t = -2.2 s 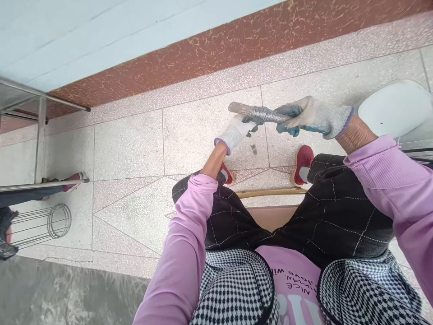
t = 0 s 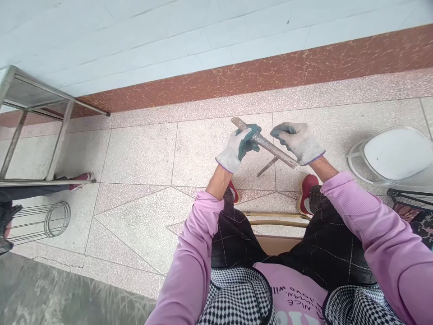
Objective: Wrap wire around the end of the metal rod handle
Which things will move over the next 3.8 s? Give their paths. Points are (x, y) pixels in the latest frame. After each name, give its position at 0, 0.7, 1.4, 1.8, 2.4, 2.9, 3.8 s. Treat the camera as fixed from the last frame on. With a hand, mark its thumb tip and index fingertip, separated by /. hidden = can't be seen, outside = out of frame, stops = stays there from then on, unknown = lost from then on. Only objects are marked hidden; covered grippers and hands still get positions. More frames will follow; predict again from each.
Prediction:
wire-wrapped metal rod: (262, 142) (259, 142) (254, 137) (263, 148) (255, 140) (265, 141) (254, 140)
small thin metal bar: (267, 166) (262, 173) (261, 173) (271, 170) (262, 175) (265, 169) (268, 167)
left hand: (256, 124)/(255, 129) (259, 132)/(257, 132) unknown
right hand: (273, 134)/(271, 136) (277, 139)/(272, 142) (259, 150)/(256, 154) (272, 140)/(268, 143) (263, 148)/(261, 153) (262, 140)/(265, 144) (272, 141)/(269, 143)

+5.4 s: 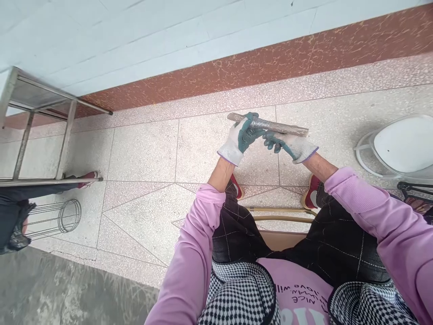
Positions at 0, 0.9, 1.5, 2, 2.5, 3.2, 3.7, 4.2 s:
wire-wrapped metal rod: hidden (267, 146) (265, 132) (263, 160) (255, 142) (264, 157) (251, 148) (250, 142)
small thin metal bar: hidden hidden (263, 169) (267, 170) (270, 170) (274, 173) (276, 174) hidden
right hand: (259, 133)/(263, 139) (269, 135)/(272, 139) (274, 139)/(274, 142) (283, 141)/(284, 142) (271, 150)/(267, 153) (277, 147)/(275, 150) (274, 145)/(270, 146) (272, 146)/(270, 150)

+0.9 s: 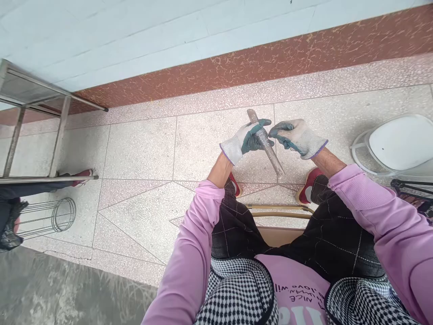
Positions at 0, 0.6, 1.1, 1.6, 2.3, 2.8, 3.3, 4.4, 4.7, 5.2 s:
wire-wrapped metal rod: (265, 143) (264, 129) (262, 156) (254, 139) (262, 154) (249, 145) (249, 139) (252, 141) (256, 132) (260, 133)
small thin metal bar: hidden (261, 166) (265, 166) (268, 167) (272, 170) (274, 171) hidden (281, 159) (271, 155) (281, 153)
left hand: (268, 120)/(269, 124) (274, 135)/(270, 131) (265, 159)/(260, 152) (259, 144)/(257, 141) (270, 156)/(265, 152) (253, 144)/(253, 147) (255, 139)/(256, 138) (259, 143)/(258, 142) (264, 142)/(264, 135) (270, 146)/(270, 135)
right hand: (268, 132)/(270, 136) (273, 136)/(273, 139) (281, 138)/(282, 139) (269, 146)/(265, 150) (276, 144)/(274, 147) (272, 142)/(269, 143) (270, 143)/(268, 147) (270, 143)/(267, 145) (269, 144)/(266, 145) (274, 144)/(270, 142)

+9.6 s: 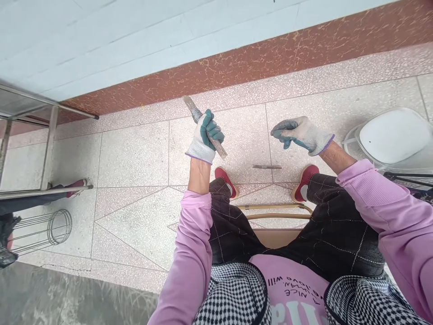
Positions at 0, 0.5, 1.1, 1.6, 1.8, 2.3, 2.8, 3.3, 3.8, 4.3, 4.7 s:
wire-wrapped metal rod: (205, 127) (207, 127) (208, 127) (207, 126) (216, 119) (242, 125) (254, 138) (253, 139) (252, 140) (256, 144) (251, 144)
small thin metal bar: (267, 167) (281, 155) (271, 156) (267, 165) (270, 159) (282, 160) (267, 159) (270, 166) hidden hidden hidden
left hand: (210, 101)/(208, 122) (212, 101)/(211, 122) (209, 105)/(211, 121) (219, 100)/(215, 121) (235, 113)/(226, 118) (258, 134)/(258, 129) (269, 151)/(265, 149) (268, 152)/(264, 148) (271, 152)/(266, 149) (275, 154)/(267, 151) (272, 153)/(265, 149)
right hand: (270, 136)/(272, 135) (268, 138)/(267, 136) (269, 135)/(269, 136) (265, 135)/(269, 138) (267, 136)/(269, 139) (270, 144)/(270, 148) (275, 150)/(269, 151) stops

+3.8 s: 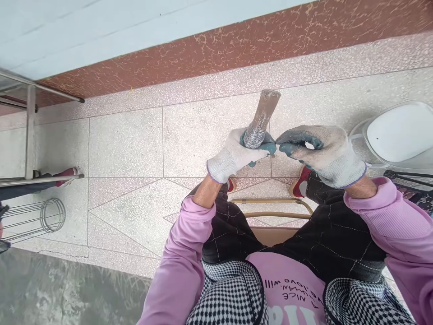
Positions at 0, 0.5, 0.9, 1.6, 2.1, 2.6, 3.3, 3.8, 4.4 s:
wire-wrapped metal rod: (254, 135) (258, 140) (253, 141) (258, 146) (252, 141) (250, 141) (254, 143) (256, 145) (256, 141)

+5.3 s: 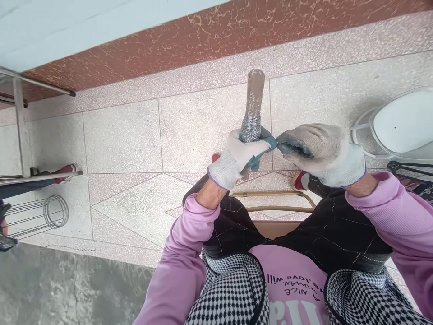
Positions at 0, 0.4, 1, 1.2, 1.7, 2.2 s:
wire-wrapped metal rod: (251, 128) (251, 129) (251, 131) (254, 136) (256, 132) (209, 110)
right hand: (283, 150)/(275, 148) (280, 151)/(278, 150) (281, 146)/(273, 145) (280, 147)/(273, 148) (280, 145)/(276, 148) (307, 113)/(305, 116)

